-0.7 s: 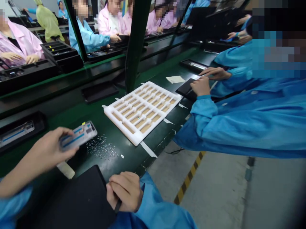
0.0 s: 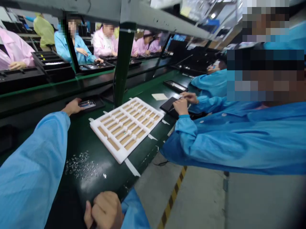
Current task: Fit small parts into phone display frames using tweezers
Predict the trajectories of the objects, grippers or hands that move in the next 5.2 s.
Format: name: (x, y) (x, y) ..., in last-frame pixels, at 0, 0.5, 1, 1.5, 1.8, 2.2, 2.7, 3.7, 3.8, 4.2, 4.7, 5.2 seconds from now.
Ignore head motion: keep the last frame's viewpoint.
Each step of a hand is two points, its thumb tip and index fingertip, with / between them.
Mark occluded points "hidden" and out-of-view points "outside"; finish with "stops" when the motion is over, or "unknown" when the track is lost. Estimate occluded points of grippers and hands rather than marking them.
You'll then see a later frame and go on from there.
phone display frame with blue strips: (86, 104) (74, 114) stops
black tweezers: (111, 202) (120, 183) (118, 180) (116, 181) (117, 181) (114, 178) (110, 172) (120, 177) (120, 176) (112, 178) (111, 176) (121, 179)
left hand: (88, 99)/(86, 100) (90, 199)/(93, 197) (88, 209)/(94, 207) (89, 209)/(94, 209) (88, 208)/(93, 205) (88, 192)/(92, 182) (89, 191)/(95, 180) (90, 191)/(94, 179) (90, 191)/(94, 179) (90, 191)/(88, 176) (90, 192)/(87, 177) (90, 192)/(90, 181)
right hand: (88, 203)/(91, 218) (122, 180)/(112, 180) (110, 179)/(109, 177) (108, 181)/(107, 180) (109, 180)/(107, 179) (104, 179)/(105, 178) (99, 174)/(102, 175) (110, 177)/(111, 177) (110, 176)/(111, 177) (102, 179)/(103, 179) (102, 177)/(102, 175) (111, 180)/(110, 179)

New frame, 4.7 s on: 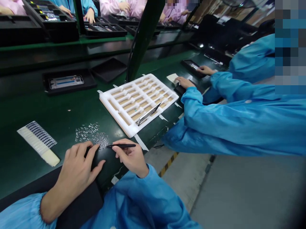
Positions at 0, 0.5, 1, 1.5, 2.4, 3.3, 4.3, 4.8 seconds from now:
black tweezers: (122, 146) (132, 149) (130, 147) (118, 144) (131, 151) (129, 152) (122, 143) (132, 147)
left hand: (100, 157)/(97, 145) (100, 158)/(100, 149) (100, 158)/(100, 150) (100, 159)/(102, 151) (102, 159)/(102, 151) (101, 159)/(102, 152) (102, 159)/(105, 150) (102, 159)/(106, 150)
right hand: (113, 146)/(112, 145) (122, 149)/(121, 148) (118, 148)/(118, 148) (107, 146)/(110, 147) (123, 151)/(121, 149) (121, 152)/(119, 151) (110, 145)/(112, 147) (123, 146)/(122, 146)

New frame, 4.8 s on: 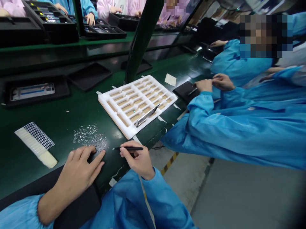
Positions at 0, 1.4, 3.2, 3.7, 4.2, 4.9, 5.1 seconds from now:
phone display frame with blue strips: (148, 115) (148, 115) hidden hidden (60, 201) stops
black tweezers: (130, 148) (123, 143) (124, 148) (123, 147) (125, 152) (88, 172) (88, 172)
right hand: (121, 148)/(120, 147) (113, 144)/(115, 145) (114, 146)/(114, 147) (113, 145)/(115, 145) (112, 151)/(113, 151) (74, 179)/(74, 181) (74, 178)/(74, 180)

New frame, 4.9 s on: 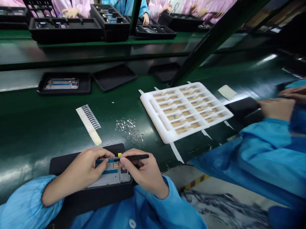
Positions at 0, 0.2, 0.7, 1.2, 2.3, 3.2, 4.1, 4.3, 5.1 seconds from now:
black tweezers: (133, 157) (134, 157) (134, 158) (135, 163) (146, 154) (131, 185) (129, 168) (128, 168) (138, 175)
left hand: (110, 158)/(115, 158) (110, 158)/(115, 158) (111, 158)/(114, 159) (113, 157)/(115, 158) (98, 128)/(96, 129) (110, 166)/(110, 169) (102, 170)/(108, 163) (99, 169)/(109, 161) (103, 167)/(112, 160)
right hand: (121, 159)/(119, 160) (122, 157)/(120, 159) (123, 157)/(120, 159) (123, 161)/(120, 159) (136, 150)/(133, 151) (122, 169)/(113, 165) (130, 159)/(120, 158) (129, 159)/(120, 158) (134, 161)/(128, 156)

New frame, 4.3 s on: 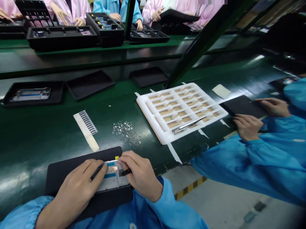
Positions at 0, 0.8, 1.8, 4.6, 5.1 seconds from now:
phone display frame with blue strips: (106, 176) (107, 175) hidden (60, 91) (60, 91)
phone display frame with blue strips: (188, 125) (188, 125) (188, 125) hidden (103, 182)
black tweezers: (126, 172) (136, 178) (146, 177) (169, 160) (133, 169)
right hand: (127, 162)/(118, 162) (131, 164)/(126, 159) (142, 161)/(140, 165) (153, 155)/(153, 155) (121, 168)/(118, 169)

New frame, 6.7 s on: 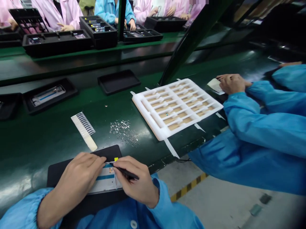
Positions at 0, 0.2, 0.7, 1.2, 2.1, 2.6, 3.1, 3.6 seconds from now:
phone display frame with blue strips: (101, 179) (102, 178) (102, 178) (102, 178) (103, 179) (104, 177) (103, 178) (96, 142)
black tweezers: (125, 172) (137, 162) (140, 158) (133, 181) (121, 177) (118, 180) (142, 172) (140, 180)
left hand: (102, 164)/(105, 159) (93, 140)/(93, 139) (91, 138)/(89, 139) (102, 161)/(104, 165) (91, 175)/(101, 171) (96, 176)/(107, 166) (106, 183)/(106, 168) (90, 150)/(90, 136)
right hand: (116, 168)/(111, 167) (124, 160)/(121, 161) (129, 154)/(126, 155) (121, 170)/(117, 166) (122, 164)/(119, 163) (120, 168)/(117, 164) (135, 158)/(131, 157) (133, 162)/(130, 163)

